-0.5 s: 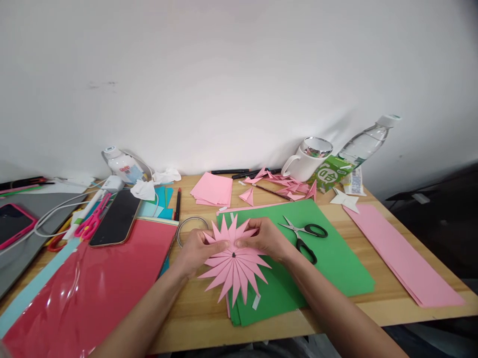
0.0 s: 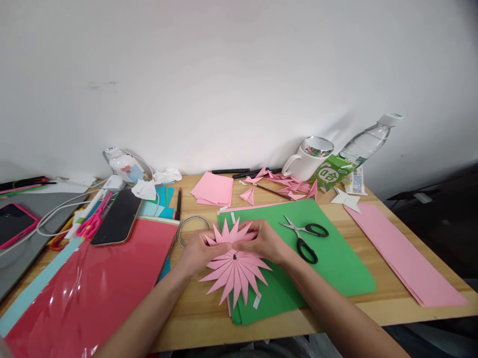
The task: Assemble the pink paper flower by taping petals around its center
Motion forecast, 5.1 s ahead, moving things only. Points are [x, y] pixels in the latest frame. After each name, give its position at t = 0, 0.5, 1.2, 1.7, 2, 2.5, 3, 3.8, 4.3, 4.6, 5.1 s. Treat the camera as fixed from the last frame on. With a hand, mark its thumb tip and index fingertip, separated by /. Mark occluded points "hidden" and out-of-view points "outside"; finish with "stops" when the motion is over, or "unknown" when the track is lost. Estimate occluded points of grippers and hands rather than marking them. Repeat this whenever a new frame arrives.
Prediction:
pink paper flower: [235, 257] [230, 248] [235, 241] [234, 247] [235, 247] [229, 224] [230, 229] [229, 223] [232, 214] [234, 227] [226, 218]
left hand: [234, 248]/[226, 253] [229, 237]/[219, 246] [225, 240]/[226, 239] unknown
right hand: [233, 249]/[234, 243] [238, 245]/[235, 233] [242, 226]/[246, 227] [248, 216]/[252, 224] [250, 213]/[253, 223] [245, 223]/[244, 216] [238, 231]/[239, 222] [249, 215]/[250, 215] [250, 215]/[252, 204] [248, 217]/[250, 214] [248, 216]/[248, 207]

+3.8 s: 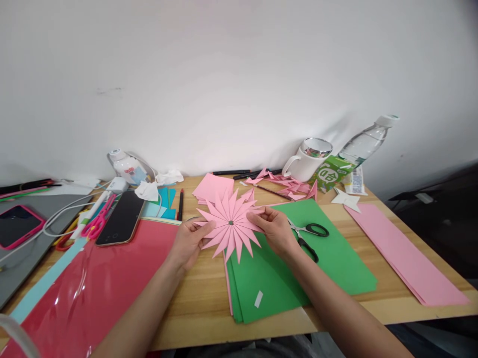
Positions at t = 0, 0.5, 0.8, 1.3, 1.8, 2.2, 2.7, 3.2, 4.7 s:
pink paper flower: [231, 223] [234, 214] [236, 227] [228, 218] [239, 225] [234, 216] [227, 207] [231, 207] [226, 211]
right hand: [250, 215]/[251, 215] [250, 215]/[253, 204] [249, 216]/[251, 214] [249, 216]/[249, 207] [259, 206]/[259, 201] [250, 216]/[252, 209] [252, 217]/[251, 198] [255, 212]/[258, 201] [249, 219]/[254, 197]

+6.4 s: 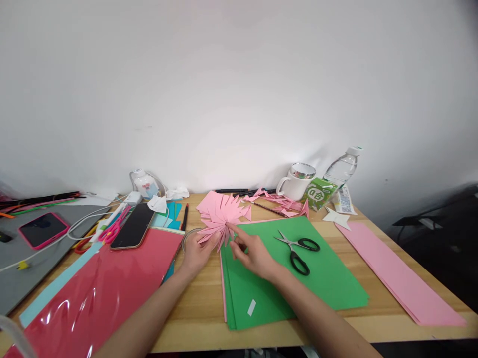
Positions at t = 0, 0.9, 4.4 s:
pink paper flower: [224, 221] [222, 221] [235, 230]
right hand: [233, 245]/[225, 224] [226, 249]/[222, 224] [249, 215]/[235, 223]

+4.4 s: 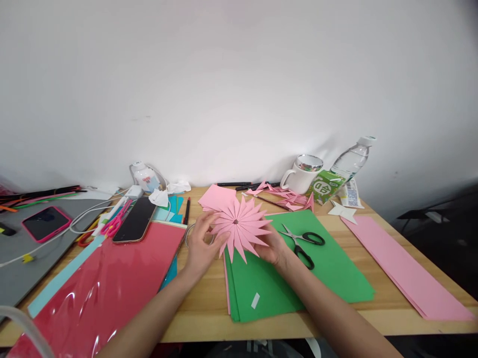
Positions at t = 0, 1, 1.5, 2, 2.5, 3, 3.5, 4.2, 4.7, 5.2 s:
left hand: [227, 232]/[222, 217] [223, 229]/[224, 225] [226, 232]/[226, 228] [226, 233]/[225, 237] [227, 233]/[224, 240] [226, 233]/[221, 244] [226, 233]/[224, 241] [225, 234]/[221, 244] stops
right hand: [253, 209]/[238, 217] [244, 222]/[254, 206] [235, 234]/[232, 231] [236, 234]/[232, 233] [236, 234]/[235, 237] [236, 237]/[235, 239] [233, 240]/[230, 236] [231, 240]/[231, 239] stops

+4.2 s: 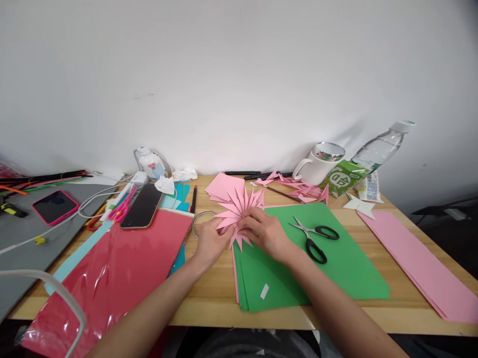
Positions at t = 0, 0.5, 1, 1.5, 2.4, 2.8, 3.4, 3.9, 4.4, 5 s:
left hand: [234, 225]/[230, 234] [236, 226]/[230, 234] [237, 226]/[227, 233] [237, 226]/[226, 234] [237, 222]/[236, 221] [238, 223]/[240, 219] [244, 232]/[242, 226] [229, 210]/[231, 210] [205, 194]/[226, 204] [229, 217]/[229, 216]
right hand: [240, 230]/[240, 229] [240, 229]/[241, 231] [240, 229]/[240, 230] [244, 225]/[241, 227] [253, 212]/[256, 200] [246, 220]/[260, 193] [243, 223]/[263, 194] [252, 211]/[264, 191] [252, 223]/[249, 219] [269, 200]/[261, 194]

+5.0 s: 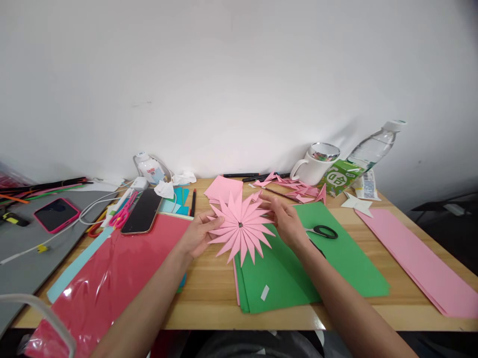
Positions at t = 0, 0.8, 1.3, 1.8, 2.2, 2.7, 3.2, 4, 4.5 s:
pink paper flower: [240, 226] [235, 228] [234, 212] [243, 228] [228, 209] [234, 207] [259, 182] [238, 201] [239, 202]
left hand: [227, 220]/[228, 218] [231, 221]/[227, 223] [225, 217]/[224, 214] [231, 223]/[228, 225] [214, 209]/[215, 212] [215, 209]/[216, 205] [213, 205]/[218, 203] [210, 207]/[208, 199] [212, 208]/[212, 206]
right hand: [266, 202]/[259, 196] [251, 218]/[249, 208] [254, 214]/[251, 213] [259, 210]/[258, 211] [250, 224]/[248, 220] [250, 222]/[248, 218] [263, 206]/[264, 205] [255, 213]/[254, 212] [255, 214]/[253, 210]

